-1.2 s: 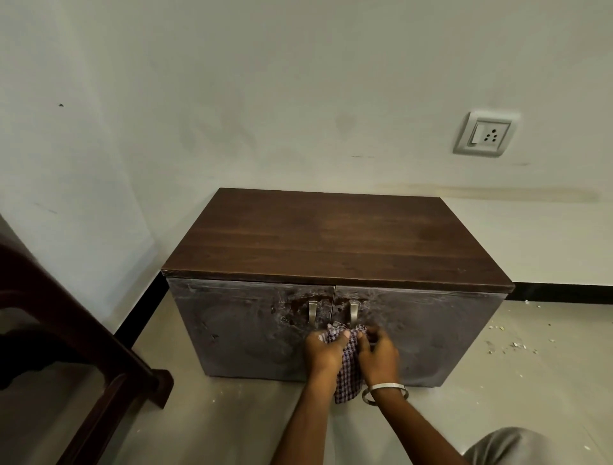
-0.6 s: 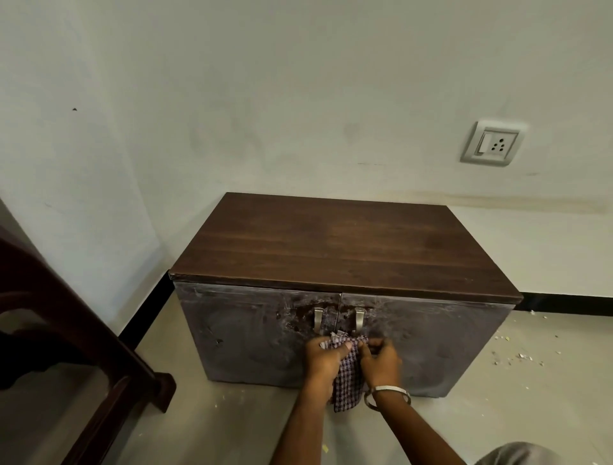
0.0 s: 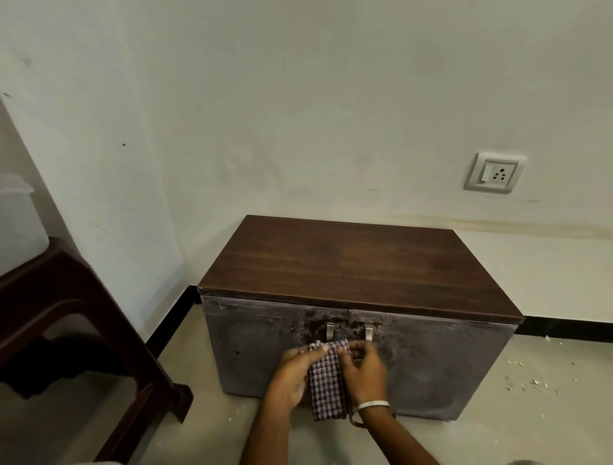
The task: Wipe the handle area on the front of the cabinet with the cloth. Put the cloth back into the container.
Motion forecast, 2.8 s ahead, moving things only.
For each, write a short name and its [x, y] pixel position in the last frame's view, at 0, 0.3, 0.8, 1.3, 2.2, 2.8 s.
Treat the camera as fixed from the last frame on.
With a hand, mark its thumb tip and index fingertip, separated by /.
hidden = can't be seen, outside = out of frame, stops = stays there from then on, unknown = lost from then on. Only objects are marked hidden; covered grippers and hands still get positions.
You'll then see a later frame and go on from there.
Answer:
checkered cloth: [329, 380] [320, 356] [322, 382] [270, 306] outside outside
left hand: [330, 353]/[330, 352] [323, 328]/[321, 326] [324, 352]/[323, 352] [263, 281]/[261, 282] outside outside
right hand: [341, 349]/[346, 346] [337, 327]/[340, 323] [334, 349]/[339, 349] [275, 307]/[285, 296] outside outside

